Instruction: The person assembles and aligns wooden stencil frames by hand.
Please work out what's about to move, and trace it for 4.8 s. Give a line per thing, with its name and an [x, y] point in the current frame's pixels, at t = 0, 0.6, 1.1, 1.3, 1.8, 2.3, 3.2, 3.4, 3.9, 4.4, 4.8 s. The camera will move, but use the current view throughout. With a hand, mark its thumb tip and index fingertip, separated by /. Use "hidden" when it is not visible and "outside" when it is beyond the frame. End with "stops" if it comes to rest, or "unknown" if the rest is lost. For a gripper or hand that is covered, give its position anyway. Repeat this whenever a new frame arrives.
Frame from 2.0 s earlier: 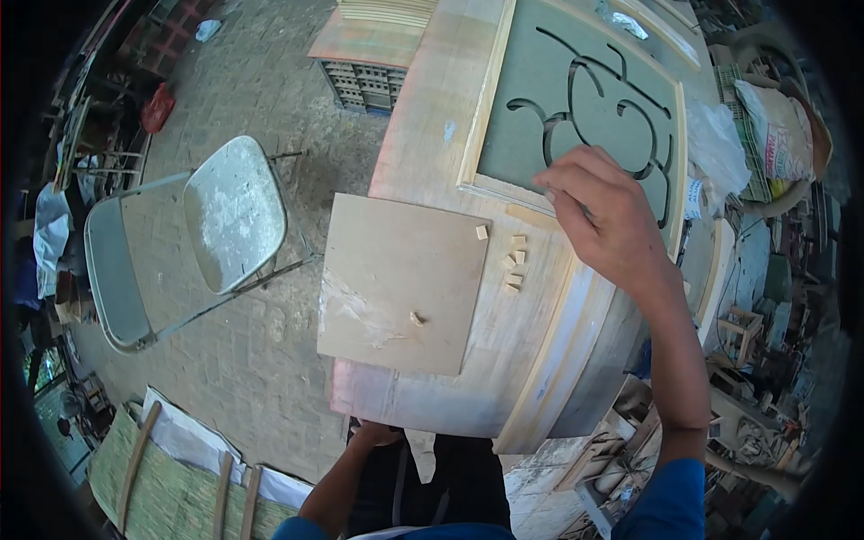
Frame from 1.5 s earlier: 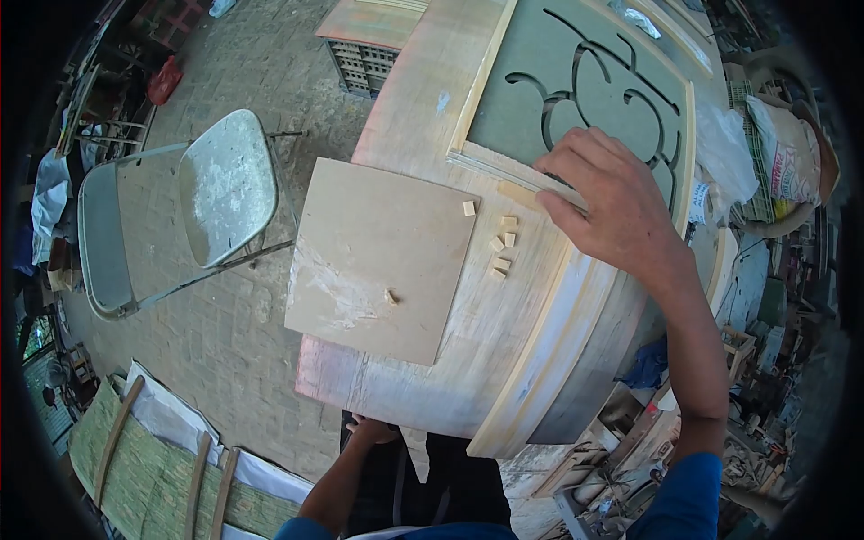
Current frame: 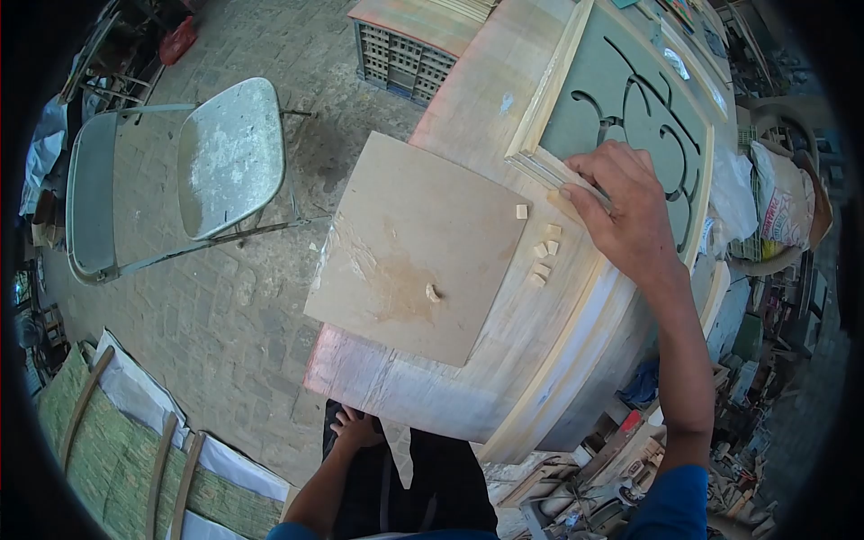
left hand: [389, 438]/[368, 408] [389, 438]/[369, 407] [386, 437]/[365, 406] [385, 437]/[365, 405] [393, 435]/[380, 403] [387, 430]/[373, 396] [371, 435]/[360, 405] [371, 428]/[367, 396] [446, 145]/[452, 122] [542, 150]/[544, 133] [537, 146]/[544, 140]
right hand: [577, 191]/[576, 169] [577, 190]/[576, 171] [614, 187]/[621, 171] [740, 233]/[730, 242] [717, 357]/[711, 355] [674, 380]/[674, 387] [688, 294]/[696, 289] [687, 296]/[696, 289] [685, 292]/[694, 282] stops

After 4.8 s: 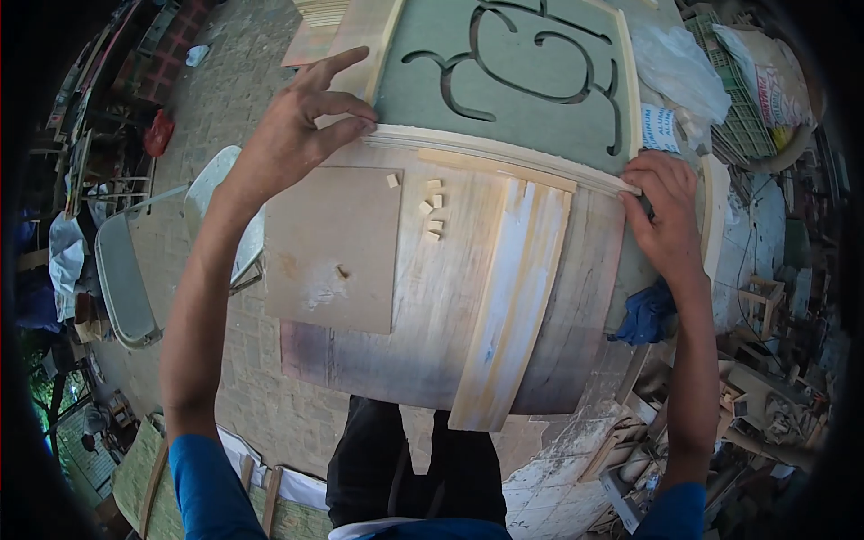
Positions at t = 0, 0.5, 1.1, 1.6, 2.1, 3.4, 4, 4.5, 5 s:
left hand: [356, 125]/[366, 116] [360, 125]/[366, 117] [365, 125]/[368, 113] [276, 151]/[280, 134] unknown
right hand: [634, 198]/[634, 181] [633, 198]/[635, 182] [631, 199]/[633, 183] [720, 307]/[704, 305] [546, 425]/[538, 427] [500, 416]/[495, 420] [495, 436]/[491, 443] [403, 525]/[394, 531] outside

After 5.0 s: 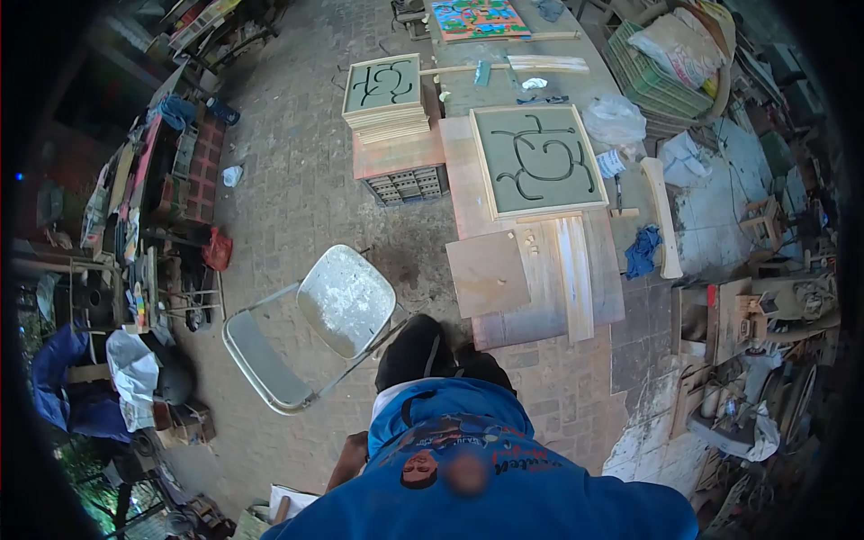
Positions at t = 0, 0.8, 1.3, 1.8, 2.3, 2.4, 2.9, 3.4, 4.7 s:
maze board with colorful front and green back: [478, 18] [478, 18] [478, 18] [478, 18] [478, 18] [478, 18] [478, 18] [483, 16] outside
left hand: [367, 438]/[373, 440] [300, 224]/[293, 229] [281, 182]/[283, 185] [319, 157]/[317, 164] [431, 67]/[429, 74] [436, 63]/[433, 69] [458, 29]/[461, 19] [460, 35]/[470, 19] outside
right hand: [540, 482]/[533, 491] [401, 415]/[390, 424] [374, 389]/[364, 397] [381, 365]/[372, 374] [416, 243]/[403, 254] [421, 218]/[403, 226] [434, 191]/[428, 197] [419, 204]/[418, 210] [482, 128]/[478, 134]

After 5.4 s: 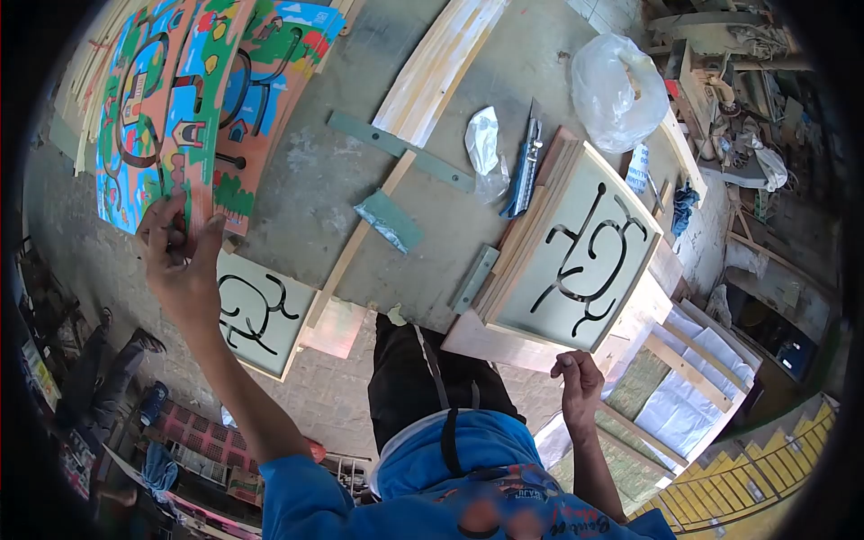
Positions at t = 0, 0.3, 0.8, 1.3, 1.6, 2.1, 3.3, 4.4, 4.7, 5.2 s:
maze board with colorful front and green back: [165, 108] [157, 119] hidden [753, 465] [719, 415] [625, 361] [608, 274] [598, 267] stops
left hand: [209, 220]/[185, 197] [203, 240]/[179, 216] outside/[107, 470] unknown
right hand: [569, 355]/[560, 363] [576, 346]/[565, 356] [642, 380]/[604, 375] [754, 436]/[758, 398] [723, 425]/[734, 399] [649, 391]/[655, 375] [640, 320]/[647, 308] [631, 311]/[638, 300] stops

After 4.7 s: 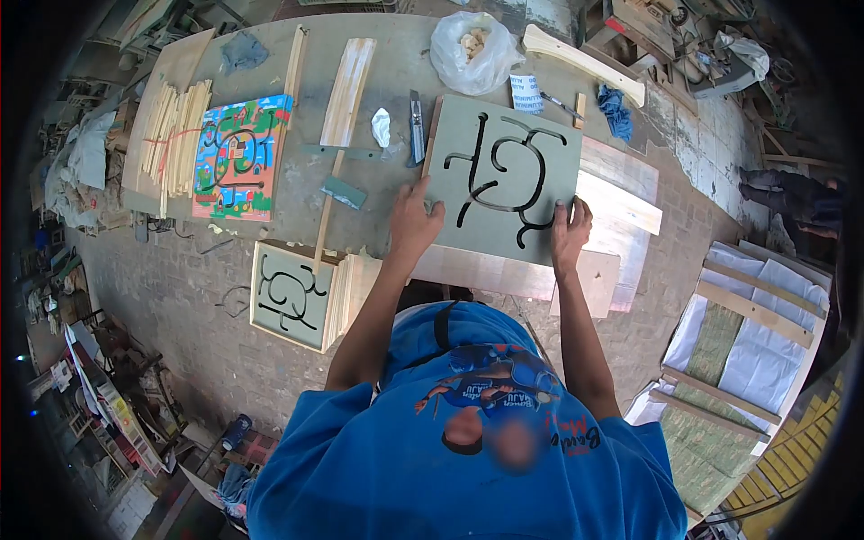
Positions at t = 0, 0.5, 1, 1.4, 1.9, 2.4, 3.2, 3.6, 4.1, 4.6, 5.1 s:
left hand: [437, 206]/[426, 180] [437, 206]/[425, 180] [376, 208]/[371, 197] [376, 228]/[380, 214] [409, 246]/[417, 222] [412, 248]/[419, 222] [352, 263]/[346, 251] [336, 344]/[332, 347] [365, 371]/[359, 371] [379, 367]/[375, 367] [391, 357]/[390, 357]
right hand: [559, 204]/[576, 198] [558, 205]/[575, 199] [598, 225]/[603, 224] [597, 250]/[597, 239] [572, 251]/[568, 238] [571, 252]/[568, 237] [643, 256]/[640, 250] [658, 242]/[659, 231] [660, 244]/[659, 236] [662, 235]/[660, 230] [661, 236]/[660, 230]

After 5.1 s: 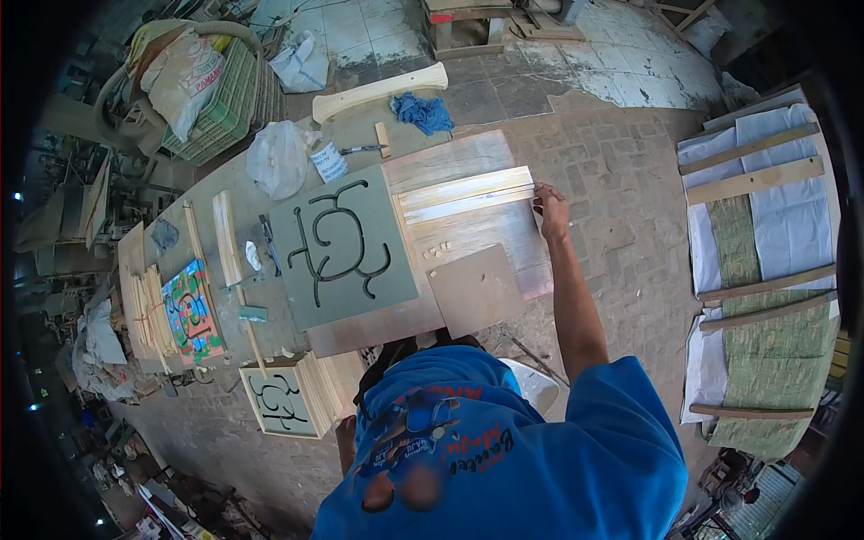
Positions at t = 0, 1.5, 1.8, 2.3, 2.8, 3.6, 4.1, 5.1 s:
thin wooden strip: [470, 207] [304, 244] [259, 273] [191, 275] [191, 269] [188, 401] [143, 337] [235, 339]
thin wooden strip: [468, 201] [303, 238] [260, 264] [189, 270] [190, 264] [180, 389] [177, 332] [268, 202]
left hand: [346, 425]/[349, 425] [333, 267]/[289, 275] [259, 257]/[216, 280] [161, 307]/[158, 305] [159, 312]/[157, 304] [170, 451]/[126, 434] [144, 404]/[124, 371] [196, 348]/[197, 337]
right hand: [538, 191]/[534, 186] [298, 263]/[315, 247] [207, 353]/[194, 349] [223, 316]/[200, 318] [214, 272]/[181, 285] [170, 377]/[140, 394] [154, 367]/[127, 371] [284, 199]/[287, 199]

